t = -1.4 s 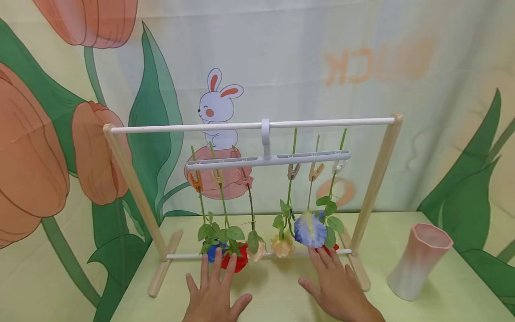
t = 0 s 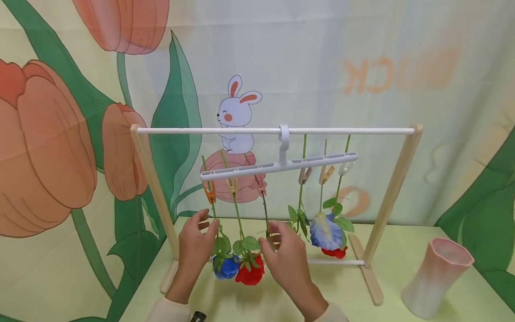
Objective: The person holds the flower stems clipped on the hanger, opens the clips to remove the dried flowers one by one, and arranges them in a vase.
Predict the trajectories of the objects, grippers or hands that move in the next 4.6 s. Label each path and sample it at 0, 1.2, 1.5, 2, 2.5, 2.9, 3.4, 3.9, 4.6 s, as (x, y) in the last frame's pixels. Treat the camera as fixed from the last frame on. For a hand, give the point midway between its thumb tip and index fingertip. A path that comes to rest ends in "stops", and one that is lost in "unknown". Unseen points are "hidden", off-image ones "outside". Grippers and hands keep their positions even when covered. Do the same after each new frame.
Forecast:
dark blue rose: (225, 261) (218, 267) (217, 270) (216, 269) (215, 268) (209, 263) (201, 256) (150, 254) (157, 242)
left hand: (217, 211) (217, 211) (217, 211) (217, 211) (213, 213) (209, 209) (205, 207) (216, 213) (235, 228)
right hand: (263, 225) (214, 185) (214, 183) (214, 183) (213, 183) (212, 181) (215, 183) (240, 194) (242, 224)

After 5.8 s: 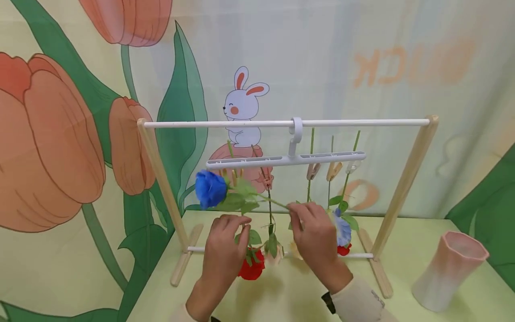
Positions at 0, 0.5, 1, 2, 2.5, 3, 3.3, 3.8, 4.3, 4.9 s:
dark blue rose: (216, 191) (333, 145) (461, 129) (464, 203) stops
red rose: (252, 262) (252, 262) (247, 259) (244, 261) (239, 264) (232, 269) (227, 273) (221, 273) (231, 275) (239, 283)
left hand: (251, 218) (245, 203) (245, 203) (245, 201) (244, 201) (244, 202) (243, 202) (243, 204) (243, 208) (246, 218)
right hand: (287, 205) (357, 193) (451, 195) (395, 200) (302, 188) (249, 180) (241, 173) stops

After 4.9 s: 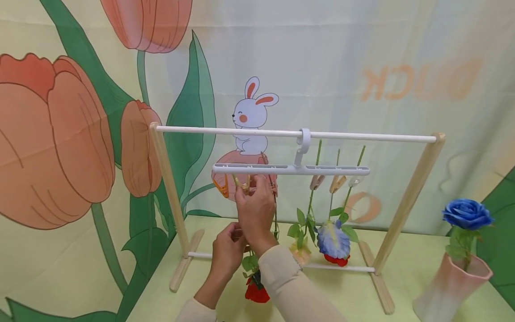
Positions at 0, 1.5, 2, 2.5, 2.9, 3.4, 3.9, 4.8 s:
red rose: (256, 287) (199, 275) (191, 255) (193, 249) (200, 238) (236, 196) (332, 156) outside
yellow clip: (244, 185) (262, 186) stops
left hand: (250, 224) (246, 227) (255, 226) (259, 225) (268, 229) (277, 229) (281, 213) (272, 207)
right hand: (245, 179) (267, 194) (264, 219) (268, 219) (280, 213) (299, 209) (346, 206) (463, 201)

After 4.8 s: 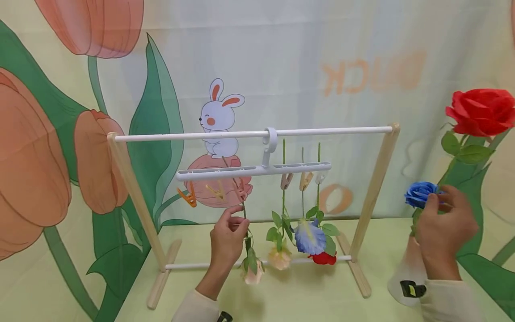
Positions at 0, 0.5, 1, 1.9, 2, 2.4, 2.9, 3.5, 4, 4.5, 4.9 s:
red rose: (480, 120) (440, 194) (413, 197) stops
small peach rose with dark stem: (252, 267) (248, 267) (248, 266) (251, 267) (251, 268) (247, 270) (248, 274) (246, 278) (242, 283) (232, 282) (183, 272)
left hand: (247, 209) (245, 208) (246, 208) (248, 208) (247, 208) (245, 209) (244, 212) (245, 222) (243, 230) (240, 226) (241, 225)
right hand: (421, 185) (433, 196) (381, 198) (255, 186) (248, 184) (240, 181) (240, 182) (238, 182) (237, 182) (249, 189) (255, 214)

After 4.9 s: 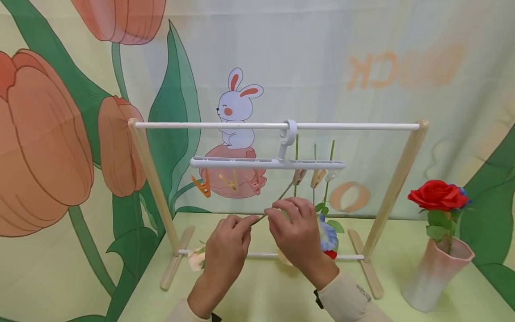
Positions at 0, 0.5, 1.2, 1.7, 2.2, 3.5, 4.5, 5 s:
small peach rose with dark stem: (198, 259) (198, 243) (261, 182) (364, 155) (455, 145) (450, 230) stops
large peach rose with green stem: (292, 250) (292, 250) (292, 250) (292, 250) (301, 250) (294, 264) (284, 273) (281, 277)
left hand: (254, 218) (261, 222) (280, 226) (291, 202) (298, 195) (296, 202) (294, 205) (294, 207)
right hand: (269, 208) (272, 218) (322, 199) (388, 197) (449, 203) (415, 196) (303, 176) (301, 173)

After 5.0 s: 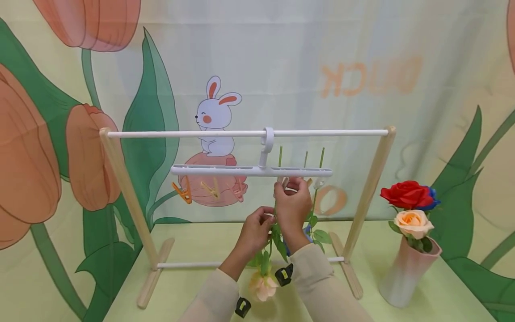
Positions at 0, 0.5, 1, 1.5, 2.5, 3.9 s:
large peach rose with green stem: (263, 282) (259, 286) (253, 298) (238, 310) (179, 249) (343, 115)
left hand: (275, 211) (270, 215) (263, 229) (257, 242) (255, 230) (285, 213)
right hand: (281, 178) (282, 179) (281, 179) (281, 179) (269, 227) (356, 198)

